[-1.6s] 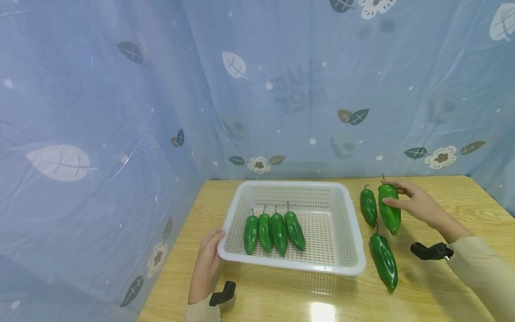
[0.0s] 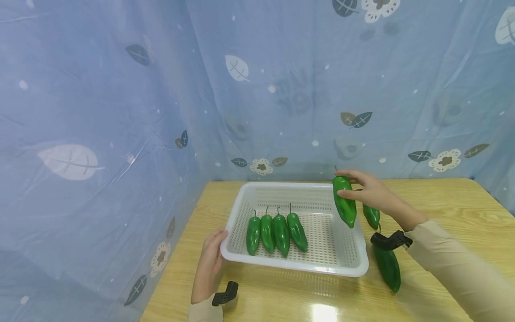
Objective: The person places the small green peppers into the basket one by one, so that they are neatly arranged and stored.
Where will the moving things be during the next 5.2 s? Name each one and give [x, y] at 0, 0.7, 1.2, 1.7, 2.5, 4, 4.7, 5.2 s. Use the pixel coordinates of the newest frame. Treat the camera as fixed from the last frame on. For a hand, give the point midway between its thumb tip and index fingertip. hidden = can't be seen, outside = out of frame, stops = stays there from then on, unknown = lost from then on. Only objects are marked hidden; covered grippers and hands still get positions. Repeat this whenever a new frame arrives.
green pepper: [344, 200] [324, 204] [314, 210] [307, 217] [309, 224] [309, 235] stops
right hand: [339, 183] [318, 188] [307, 194] [301, 203] [300, 214] [298, 222] [306, 209] [321, 184]

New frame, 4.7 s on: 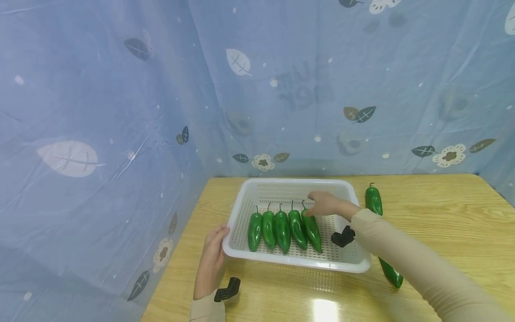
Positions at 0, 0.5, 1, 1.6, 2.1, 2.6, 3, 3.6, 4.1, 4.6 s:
green pepper: [373, 204] [373, 204] [373, 204] [373, 205] [374, 206] [374, 205] [381, 206] [379, 195] [375, 188] [362, 186]
right hand: [308, 205] [324, 180] [364, 173] [378, 190] [372, 191] [370, 194] [377, 193] [378, 180] [374, 172] [359, 170]

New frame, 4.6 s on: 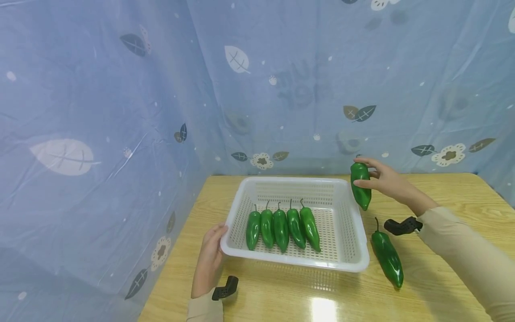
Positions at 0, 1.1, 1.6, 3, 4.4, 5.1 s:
green pepper: [360, 185] [317, 202] [319, 218] [323, 234] stops
right hand: [358, 170] [308, 190] [309, 207] [311, 220] [333, 183] [373, 197]

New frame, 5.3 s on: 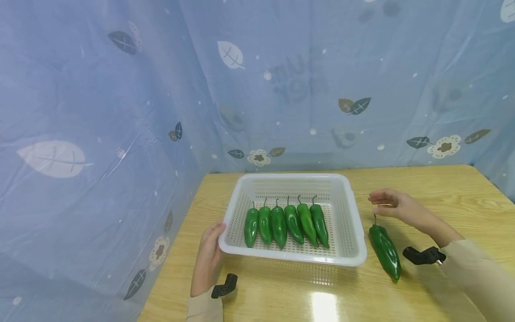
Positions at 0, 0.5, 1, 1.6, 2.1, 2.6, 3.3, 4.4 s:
green pepper: [385, 251] [385, 250] [390, 248] [393, 250] [392, 230] [391, 212] [360, 193] [334, 219]
right hand: [375, 203] [379, 226] [375, 235] [376, 240] [380, 216] [378, 197] [347, 179] [324, 202]

